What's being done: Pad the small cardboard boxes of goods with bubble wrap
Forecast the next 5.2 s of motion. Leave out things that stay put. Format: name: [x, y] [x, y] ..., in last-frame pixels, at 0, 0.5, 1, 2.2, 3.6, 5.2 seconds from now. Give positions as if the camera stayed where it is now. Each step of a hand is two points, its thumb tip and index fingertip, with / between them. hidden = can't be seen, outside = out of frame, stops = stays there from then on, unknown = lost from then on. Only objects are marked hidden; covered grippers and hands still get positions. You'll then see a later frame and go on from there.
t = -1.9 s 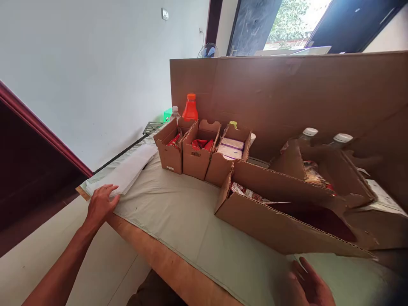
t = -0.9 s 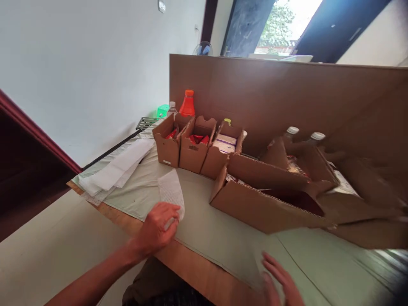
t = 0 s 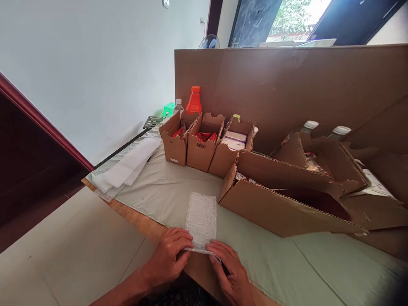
small bubble wrap strip: [201, 223] [201, 225] [203, 224] [202, 223] [310, 206] [293, 202]
left hand: [185, 251]/[194, 251] [189, 245]/[192, 248] [191, 240]/[192, 222] [191, 224]/[189, 214] [249, 205]/[265, 208] [242, 198]/[249, 177]
right hand: [212, 256]/[204, 248] [213, 253]/[207, 247] [212, 255]/[203, 249] [211, 237]/[205, 230] [325, 207]/[333, 224] [353, 207]/[329, 199]

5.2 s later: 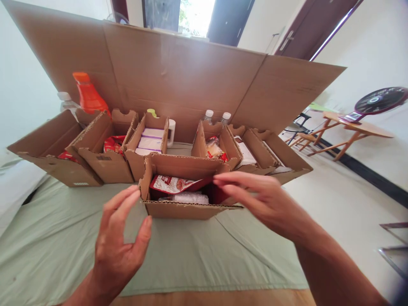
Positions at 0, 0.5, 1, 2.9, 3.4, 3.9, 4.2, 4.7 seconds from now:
cardboard box with red and white pouch: [188, 189] [187, 200] [195, 256] [183, 213] [192, 212] [189, 183] [188, 161] [185, 150]
small bubble wrap strip: [191, 199] [189, 211] [200, 262] [190, 195] [194, 196] [191, 173] [190, 152] [191, 147]
left hand: [145, 216]/[140, 191] [161, 223]/[146, 194] outside/[105, 252] outside/[183, 268] [169, 246]/[158, 213] [174, 208]/[165, 190] [173, 180]/[168, 172] [168, 178]/[165, 179]
right hand: [225, 188]/[213, 184] [209, 224]/[210, 202] outside/[245, 270] [212, 194]/[201, 172] unknown

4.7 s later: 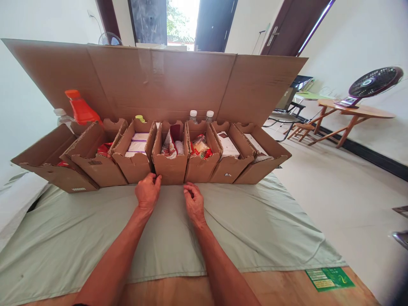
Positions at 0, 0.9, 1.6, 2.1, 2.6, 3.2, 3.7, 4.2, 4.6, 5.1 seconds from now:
cardboard box with white and purple packs: [136, 152] [130, 152] [162, 230] [173, 190] stops
long bubble wrap sheet: outside outside outside outside outside outside outside [76, 246] [122, 251] [105, 259]
short bubble wrap sheet: hidden hidden hidden hidden hidden hidden outside [73, 232] [97, 231] [64, 232]
left hand: [159, 176]/[157, 178] [116, 245]/[122, 240] [120, 252]/[110, 226] [148, 217]/[142, 195] [141, 238]/[135, 208] outside outside [111, 251]/[119, 246] [104, 251]/[109, 237] [62, 237]/[65, 248]
right hand: [186, 190]/[182, 188] [139, 160]/[135, 156] [226, 250]/[227, 213] [197, 212]/[201, 198] unknown

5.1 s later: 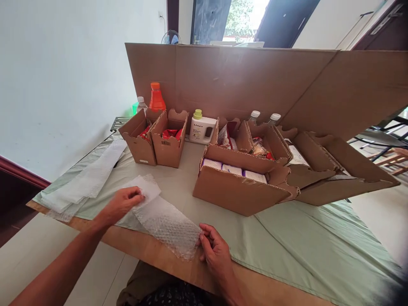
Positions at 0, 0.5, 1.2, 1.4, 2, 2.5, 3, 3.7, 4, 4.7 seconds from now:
long bubble wrap sheet: [164, 221] [162, 217] [167, 222] [194, 235] [204, 232] [205, 234] [208, 235] [189, 227] [190, 227] [191, 229]
short bubble wrap sheet: [142, 190] [79, 158] [103, 180] stops
left hand: [144, 193]/[142, 202] [80, 176]/[87, 170] [146, 204]/[159, 188] [168, 210]/[180, 202] [194, 235]/[205, 226] [166, 214]/[168, 205] [206, 247]/[212, 238] [189, 222]/[192, 208] [194, 222]/[198, 214] [169, 212]/[167, 215]
right hand: [198, 233]/[197, 226] [238, 234]/[234, 231] [207, 236]/[206, 240] [244, 236]/[241, 235] [218, 244]/[213, 227] [256, 241]/[257, 235] [256, 240]/[260, 224] [215, 230]/[211, 221] [217, 227]/[212, 219] [217, 229]/[221, 235]

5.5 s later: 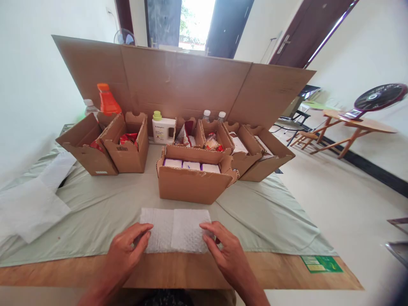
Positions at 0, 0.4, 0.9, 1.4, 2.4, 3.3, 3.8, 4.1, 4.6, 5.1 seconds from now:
cardboard box with white and purple packs: [194, 176] [194, 176] [194, 176] [194, 176] [195, 174] [169, 205] [162, 190] [171, 181] [154, 170] [159, 147]
long bubble wrap sheet: [175, 230] [199, 156] [196, 160] [195, 165] [196, 163] [168, 198] [165, 183] [172, 178] [154, 166] [159, 140]
left hand: [147, 232]/[153, 228] [162, 164]/[169, 152] [176, 153]/[168, 160] [173, 159]/[166, 166] [175, 185]/[165, 170] [136, 219]/[131, 198] [135, 185]/[122, 170] [149, 186]/[140, 170] [131, 178]/[141, 168] [146, 172]/[147, 171]
right hand: [207, 233]/[198, 227] [239, 162]/[232, 155] [222, 162]/[216, 164] [222, 174]/[214, 171] [218, 192]/[220, 177] [194, 232]/[197, 210] [194, 215]/[201, 193] [184, 213]/[188, 196] [167, 201]/[171, 184] [171, 190]/[168, 180]

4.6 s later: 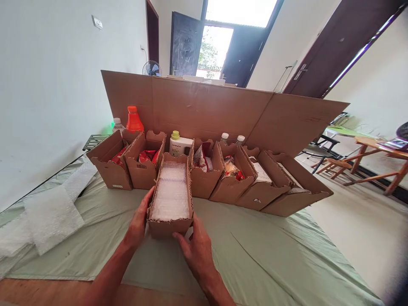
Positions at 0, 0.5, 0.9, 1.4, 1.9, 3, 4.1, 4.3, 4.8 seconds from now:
cardboard box with white and purple packs: [171, 196] [176, 169] [176, 160] stops
cardboard box with red snack packets: [146, 160] [146, 160] [146, 160] [146, 160] [144, 158] [204, 211] [209, 202] stops
long bubble wrap sheet: [171, 190] [177, 161] [178, 153] stops
short bubble wrap sheet: [54, 219] [54, 219] [54, 219] [54, 219] [54, 219] [54, 219] [85, 219] [152, 252] [154, 256]
left hand: [146, 201]/[156, 188] [159, 192]/[160, 191] [162, 188]/[162, 190] [163, 227]/[169, 220] [136, 203]/[138, 197] [171, 235]/[167, 212] [92, 246]/[97, 241] [149, 294]/[161, 294] [145, 281]/[150, 274]
right hand: [179, 230]/[186, 210] [184, 216]/[181, 203] [180, 220]/[178, 202] [173, 200]/[170, 185] [150, 168]/[146, 164] [222, 241]/[224, 228] [237, 262]/[238, 246] [205, 296]/[206, 265] [174, 280]/[169, 271]

